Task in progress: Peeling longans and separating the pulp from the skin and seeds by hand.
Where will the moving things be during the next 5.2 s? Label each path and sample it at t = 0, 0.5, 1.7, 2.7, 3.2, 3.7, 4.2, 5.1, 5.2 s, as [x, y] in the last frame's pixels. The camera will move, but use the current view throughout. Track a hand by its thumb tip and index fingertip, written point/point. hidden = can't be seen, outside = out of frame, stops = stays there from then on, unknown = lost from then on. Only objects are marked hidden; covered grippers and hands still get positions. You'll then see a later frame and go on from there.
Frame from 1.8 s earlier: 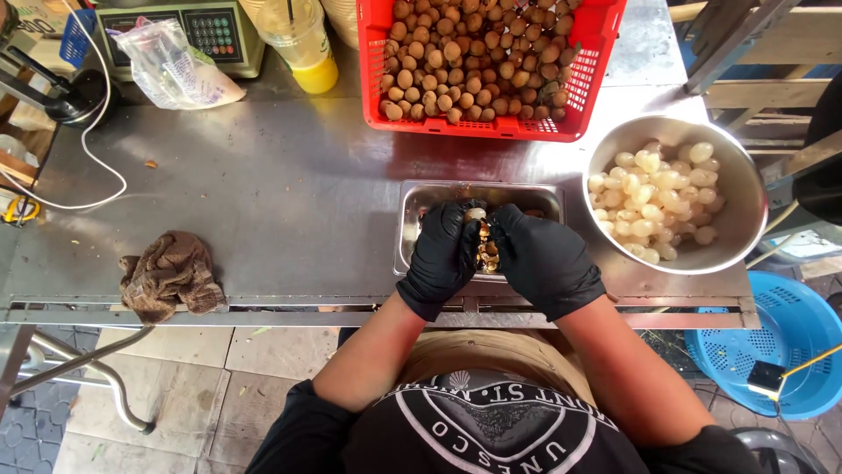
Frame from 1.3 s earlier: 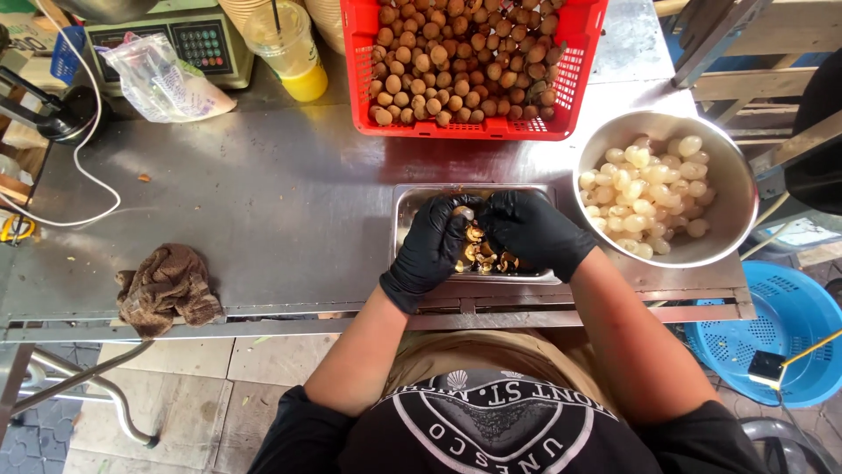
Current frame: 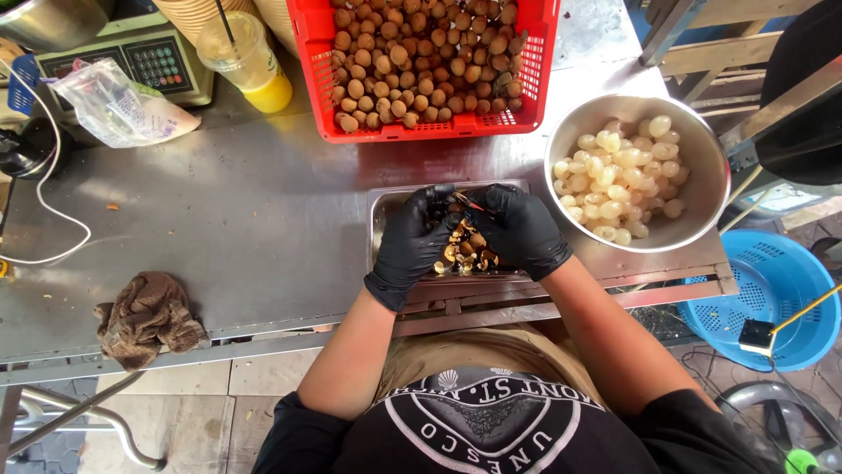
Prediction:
thin metal pitting tool: [474, 205] [494, 196] [563, 233] [452, 300] [465, 260] [519, 237] [543, 220] [596, 259] [599, 261]
longan fruit: [454, 204] [465, 204] [524, 230] hidden hidden hidden hidden hidden hidden
left hand: [458, 218]/[453, 189] [446, 210]/[445, 197] [501, 250]/[511, 233] [365, 353]/[365, 330] [243, 307]/[242, 288] [433, 204]/[433, 184] [415, 13]/outside [455, 227]/[468, 219] [454, 228]/[468, 216]
right hand: [474, 220]/[473, 205] [480, 201]/[477, 196] [540, 223]/[534, 222] [450, 322]/[444, 298] [463, 281]/[459, 249] [513, 255]/[511, 224] [542, 248]/[540, 208] [489, 249]/[459, 212] [491, 251]/[460, 214]

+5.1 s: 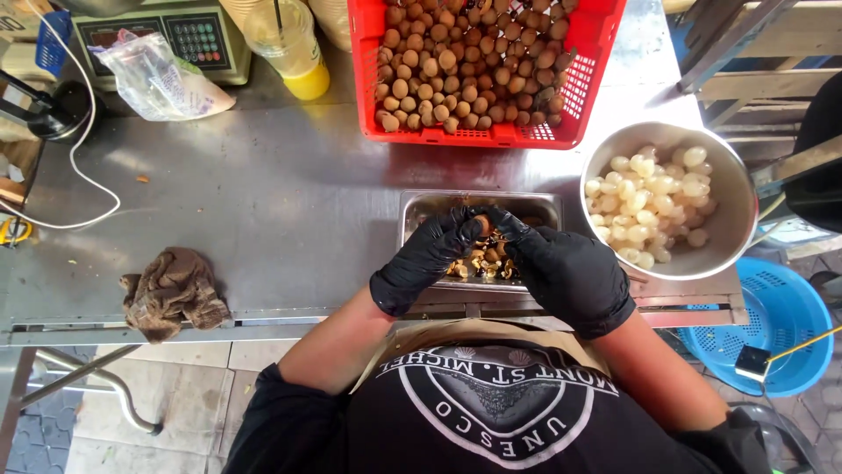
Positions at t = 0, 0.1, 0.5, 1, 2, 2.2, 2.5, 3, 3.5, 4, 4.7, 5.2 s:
thin metal pitting tool: [634, 275] [636, 277] [594, 281] [558, 255] [504, 217] [504, 233] [500, 218] [483, 220] [482, 220] [473, 224] [475, 229] [479, 230]
longan fruit: [480, 225] [480, 227] [470, 219] [472, 235] [467, 252] [472, 231] [473, 209] [467, 208] [469, 211] [462, 220] [466, 225] [468, 228]
left hand: [479, 226]/[492, 220] [480, 228]/[494, 216] [474, 225]/[482, 214] [461, 228]/[476, 243] [462, 233]/[469, 257] [468, 230]/[481, 230] [470, 217]/[473, 195] [467, 221]/[467, 197] [471, 224]/[470, 201] [460, 220]/[468, 221] [465, 217]/[463, 218] [477, 219]/[464, 228]
right hand: [518, 254]/[492, 213] [520, 256]/[492, 215] [503, 239]/[485, 201] [510, 245]/[495, 196] [506, 235]/[501, 209] [500, 246]/[501, 225] [501, 236]/[500, 206] [492, 253]/[484, 225] [483, 246]/[479, 223] [484, 244]/[482, 238] [490, 244]/[491, 242] [484, 246]/[481, 243]

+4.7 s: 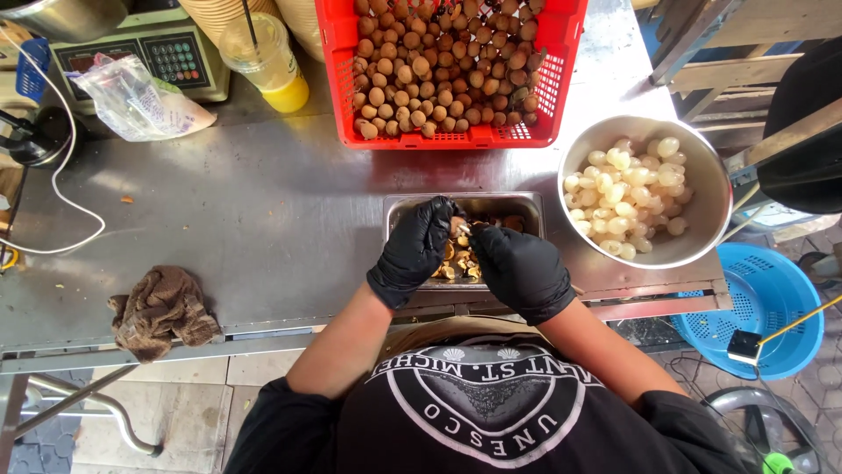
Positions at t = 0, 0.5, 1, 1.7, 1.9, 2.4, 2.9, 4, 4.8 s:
thin metal pitting tool: [467, 230] [471, 231] [474, 231] [489, 231] [490, 232] [490, 217] [515, 196] [586, 202] [646, 245]
longan fruit: [458, 226] [460, 230] [463, 233] [478, 225] [479, 221] [474, 214] [468, 206] hidden hidden
longan fruit: hidden hidden hidden hidden hidden hidden hidden [401, 123] [471, 216]
left hand: [456, 219]/[455, 220] [468, 220]/[456, 230] [454, 219]/[462, 209] [466, 222]/[469, 215] [474, 231]/[471, 214] [465, 231]/[475, 207] [455, 209]/[460, 195] [396, 133]/[397, 108] [470, 218]/[480, 201]
right hand: [482, 244]/[483, 242] [477, 247]/[474, 244] [480, 237]/[476, 259] [493, 240]/[486, 243] [492, 242]/[489, 228] [483, 222]/[485, 207] [496, 215]/[499, 194] [607, 225]/[595, 200] [515, 251]/[484, 202]

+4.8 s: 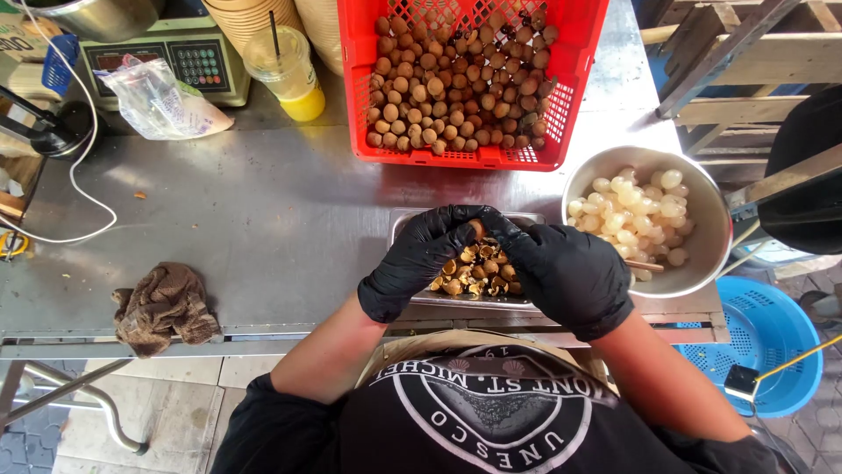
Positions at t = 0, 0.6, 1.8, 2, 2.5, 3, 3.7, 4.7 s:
thin metal pitting tool: [642, 266] hidden [488, 230] [488, 234] [484, 236] [481, 244] hidden [500, 228]
left hand: [473, 231]/[484, 216] [473, 239]/[487, 226] [473, 241]/[474, 208] [473, 242]/[479, 214] [468, 230]/[478, 226] [469, 217]/[474, 227] [479, 222]/[458, 247] [481, 240]/[485, 219]
right hand: [516, 265]/[488, 216] [514, 217]/[504, 178] [496, 260]/[491, 227] [500, 253]/[495, 228] [494, 253]/[493, 233] [495, 256]/[498, 255] [490, 261]/[488, 254] [492, 239]/[493, 224]

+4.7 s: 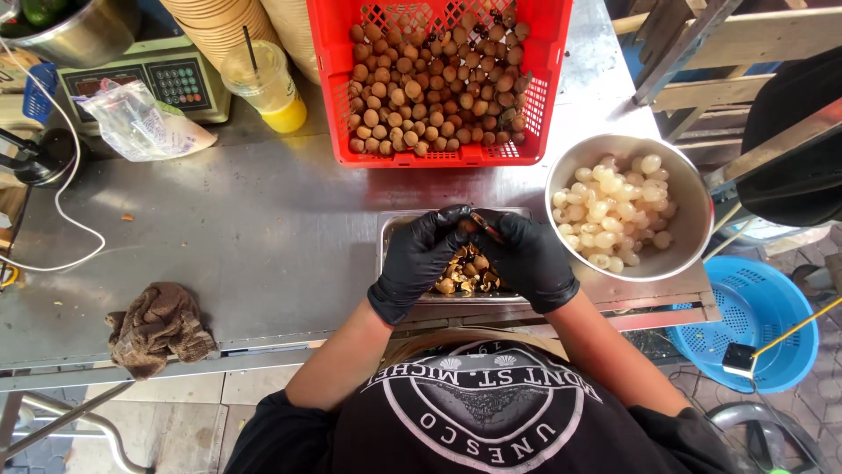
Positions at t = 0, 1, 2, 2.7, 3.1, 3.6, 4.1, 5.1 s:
thin metal pitting tool: [483, 224] [507, 224] hidden hidden [603, 276] [527, 250] [475, 232] [454, 247]
longan fruit: [467, 225] [446, 219] hidden hidden hidden hidden hidden hidden
longan fruit: hidden hidden hidden [435, 201] [446, 232] [453, 232] [451, 226] [444, 243]
left hand: [465, 237]/[468, 216] [438, 219]/[448, 197] [378, 132]/[365, 105] [428, 201]/[431, 182] [439, 232]/[454, 209] [449, 244]/[458, 223] [450, 236]/[455, 211] [437, 233]/[446, 234]
right hand: [476, 236]/[476, 220] [496, 247]/[489, 226] [604, 208]/[614, 178] [479, 247]/[464, 205] [484, 264]/[452, 215] [475, 241]/[456, 205] [483, 262]/[483, 236] [469, 266]/[466, 249]

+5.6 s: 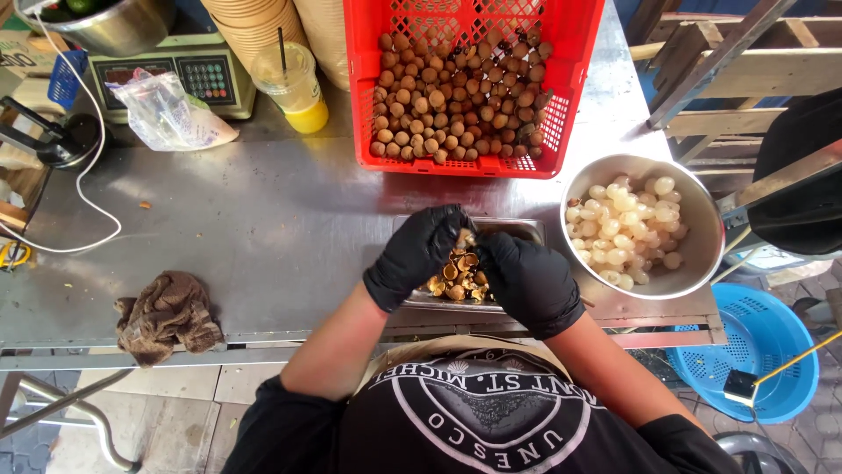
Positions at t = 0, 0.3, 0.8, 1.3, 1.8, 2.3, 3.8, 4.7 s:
thin metal pitting tool: [474, 244] [475, 244] [477, 244] [478, 244] [500, 225] [520, 211] [620, 241] [639, 299]
longan fruit: [464, 238] [460, 244] [463, 240] [465, 238] [480, 229] [478, 224] hidden hidden
left hand: [462, 222]/[466, 233] [468, 213]/[458, 241] [449, 215]/[463, 221] [457, 229]/[464, 220] [473, 238]/[479, 223] [463, 224]/[474, 214] [398, 103]/[399, 110] [478, 234]/[495, 220]
right hand: [489, 258]/[486, 243] [484, 260]/[483, 249] [480, 259]/[472, 253] [486, 255]/[480, 253] [490, 242]/[489, 229] [490, 229]/[494, 223] [612, 267]/[621, 225] [519, 271]/[504, 224]

